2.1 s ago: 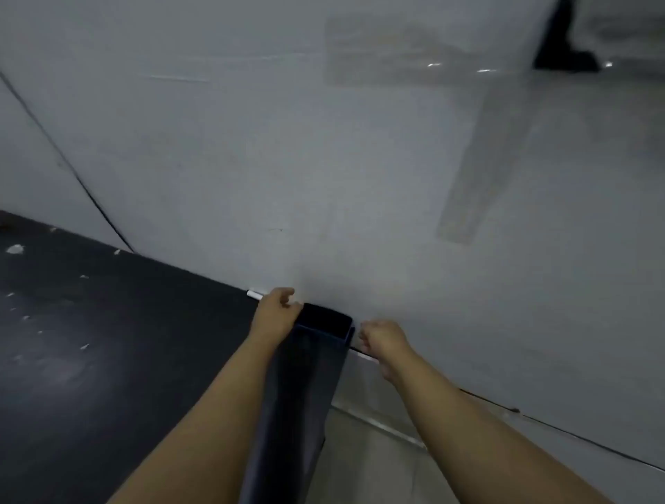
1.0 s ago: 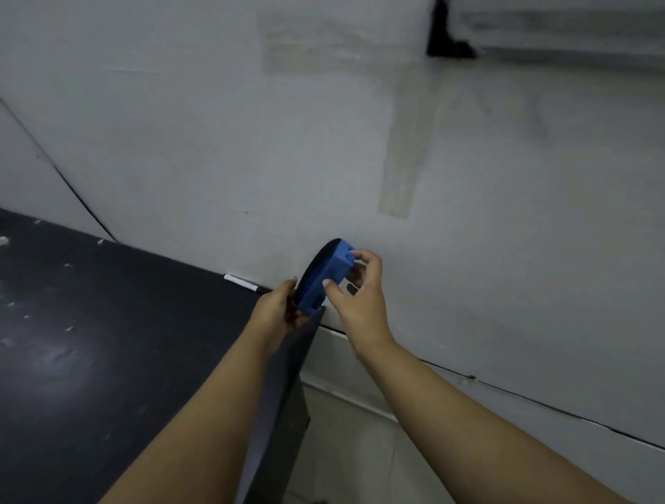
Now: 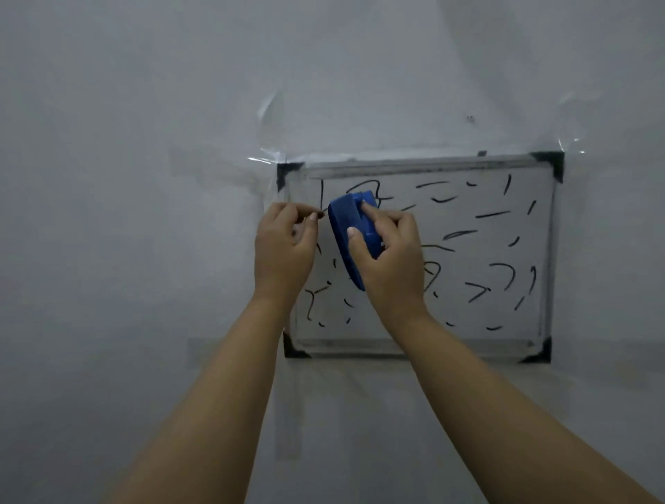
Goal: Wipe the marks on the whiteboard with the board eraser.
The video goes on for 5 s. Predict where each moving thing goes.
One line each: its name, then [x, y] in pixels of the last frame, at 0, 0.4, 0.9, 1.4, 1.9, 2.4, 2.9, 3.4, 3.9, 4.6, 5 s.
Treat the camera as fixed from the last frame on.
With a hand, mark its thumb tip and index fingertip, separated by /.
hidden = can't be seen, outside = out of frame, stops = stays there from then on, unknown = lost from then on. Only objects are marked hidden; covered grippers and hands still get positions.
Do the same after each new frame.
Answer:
blue board eraser with black felt: [355, 237] [338, 194] [322, 195] [329, 183] [324, 201] [319, 214] [384, 195] [363, 204] [419, 189] [430, 196] [421, 198]
left hand: [312, 215]/[320, 214] [297, 218]/[292, 172] [278, 214]/[277, 174] [271, 208]/[274, 175] [284, 225]/[282, 180] [275, 231]/[277, 181] [314, 223]/[307, 174] [323, 219]/[320, 174] [325, 219]/[327, 175] [348, 218]/[350, 176] [389, 215]/[397, 182]
right hand: [353, 228]/[367, 201] [332, 202]/[351, 171] [319, 211]/[330, 173] [323, 202]/[337, 163] [319, 221]/[334, 180] [321, 233]/[328, 192] [373, 210]/[398, 175] [363, 225]/[373, 183] [404, 207]/[431, 170] [415, 214]/[438, 176] [410, 200]/[431, 170]

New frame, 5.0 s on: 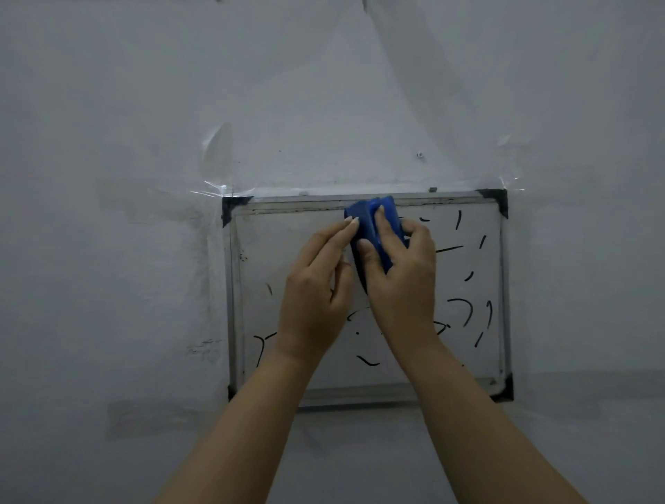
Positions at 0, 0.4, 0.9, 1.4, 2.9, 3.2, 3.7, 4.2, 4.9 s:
blue board eraser with black felt: [374, 235] [375, 222] [373, 216] [438, 238] [488, 273] [472, 276] [468, 280] [454, 263] [450, 297]
left hand: [342, 254]/[348, 219] [390, 246]/[353, 190] [377, 243]/[355, 190] [433, 263]/[425, 208] [477, 295]/[484, 240] [462, 300]/[462, 245] [456, 302]/[457, 248] [445, 291]/[438, 234] [436, 295]/[427, 266]
right hand: [363, 237]/[384, 207] [413, 231]/[399, 232] [490, 254]/[511, 225] [500, 266]/[512, 232] [527, 287]/[511, 267] [532, 296]/[513, 271] [522, 300]/[513, 275] [527, 309]/[516, 281] [455, 313]/[430, 307]

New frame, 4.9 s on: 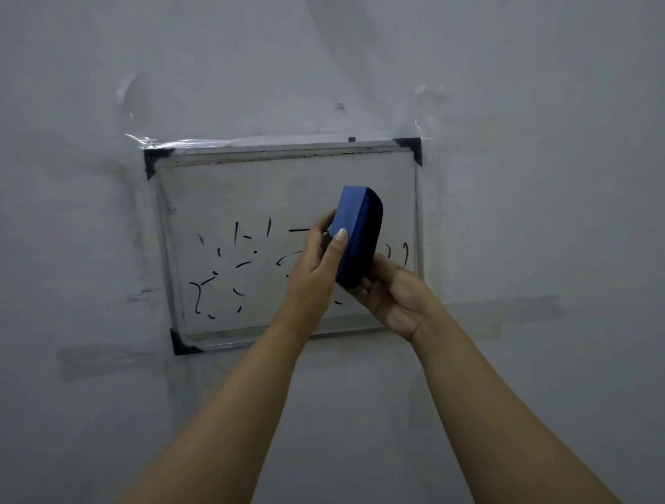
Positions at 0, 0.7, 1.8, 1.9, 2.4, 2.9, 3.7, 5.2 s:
blue board eraser with black felt: [356, 236] [369, 225] [290, 224] [249, 242] [250, 228] [195, 241] [190, 293] [180, 308]
left hand: [341, 234]/[339, 210] [288, 255]/[284, 211] [206, 255]/[189, 214] [206, 258]/[189, 216] [186, 274]/[155, 235] [165, 284]/[155, 241] [156, 311]/[154, 264] [200, 315]/[154, 279]
right hand: [363, 251]/[347, 248] [353, 240]/[374, 198] [276, 238]/[286, 200] [245, 260]/[243, 220] [241, 246]/[245, 206] [195, 263]/[187, 222] [192, 314]/[180, 275] [238, 339]/[226, 314]

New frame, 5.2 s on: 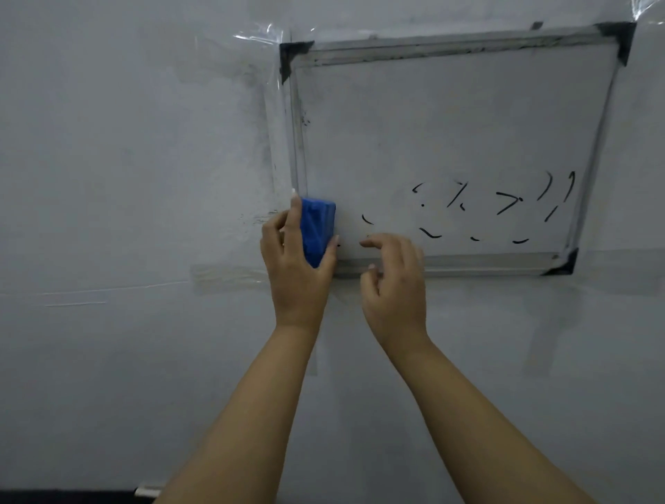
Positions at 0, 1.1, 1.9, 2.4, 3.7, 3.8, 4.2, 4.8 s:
blue board eraser with black felt: [315, 232] [346, 217] [408, 189] [442, 198] [513, 198] [510, 177] [541, 164] [557, 211]
left hand: [333, 240]/[290, 199] [364, 222]/[320, 192] [421, 197]/[383, 162] [451, 208]/[423, 168] [513, 216]/[503, 166] [513, 195]/[497, 145] [533, 187]/[532, 130] [535, 230]/[556, 178]
right hand: [376, 268]/[365, 240] [426, 269]/[416, 247] [482, 200]/[488, 156] [509, 207]/[503, 159] [582, 215]/[612, 166] [583, 214]/[612, 166] [590, 213]/[610, 166] [600, 214]/[608, 171]

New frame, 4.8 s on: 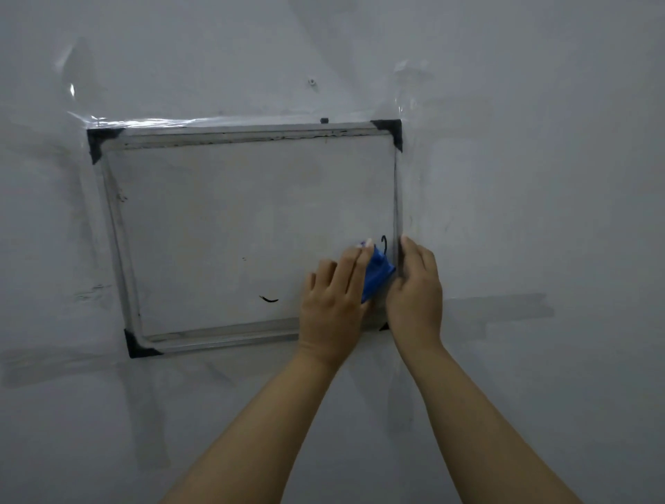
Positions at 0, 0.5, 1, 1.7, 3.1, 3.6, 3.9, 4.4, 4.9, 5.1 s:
blue board eraser with black felt: [372, 272] [370, 274] [357, 272] [399, 246] [400, 303] [365, 320] [375, 313] [300, 317] [333, 274] [308, 283]
left hand: [362, 289]/[362, 244] [364, 290]/[359, 244] [341, 247]/[342, 229] [325, 301]/[318, 248] [326, 332]/[292, 259] [326, 327]/[289, 264] [298, 332]/[243, 271] [284, 327]/[242, 274] stops
right hand: [409, 273]/[410, 235] [411, 279]/[407, 239] [370, 276]/[357, 273] [382, 257]/[400, 218] [380, 309]/[398, 279] [344, 325]/[361, 292] [353, 316]/[374, 287] [287, 328]/[296, 291] [315, 283]/[329, 251] [292, 292]/[305, 260]

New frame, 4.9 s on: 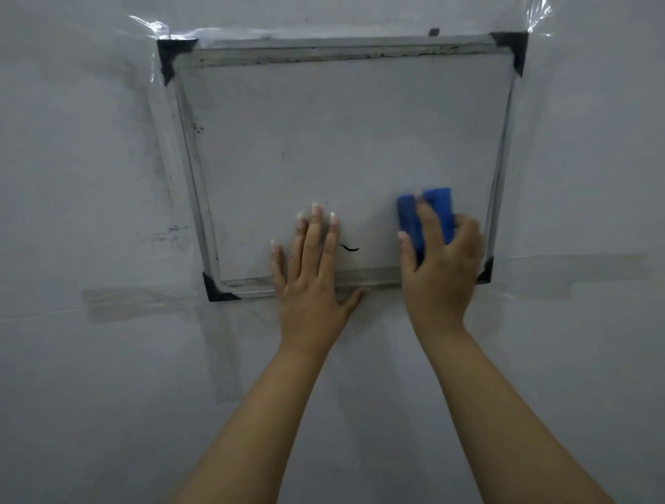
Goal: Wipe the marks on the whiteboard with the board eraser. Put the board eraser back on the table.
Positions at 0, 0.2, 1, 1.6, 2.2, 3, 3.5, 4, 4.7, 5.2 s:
blue board eraser with black felt: [426, 222] [398, 232] [443, 155] [373, 248] [315, 206] [337, 239] [302, 250] [297, 255] [276, 153] [202, 308]
left hand: [365, 283]/[325, 221] [364, 282]/[324, 221] [372, 245]/[353, 171] [341, 263]/[341, 219] [323, 222]/[294, 168] [334, 253]/[321, 204] [309, 260]/[278, 219] [302, 269]/[278, 218] [288, 166]/[250, 107] [191, 292]/[184, 270]
right hand: [404, 231]/[423, 197] [379, 241]/[396, 206] [422, 167]/[444, 129] [374, 245]/[375, 216] [401, 244]/[404, 208] [415, 264]/[411, 210] [374, 272]/[362, 228] [352, 238]/[340, 197] [350, 226]/[338, 187] [260, 315]/[240, 306]

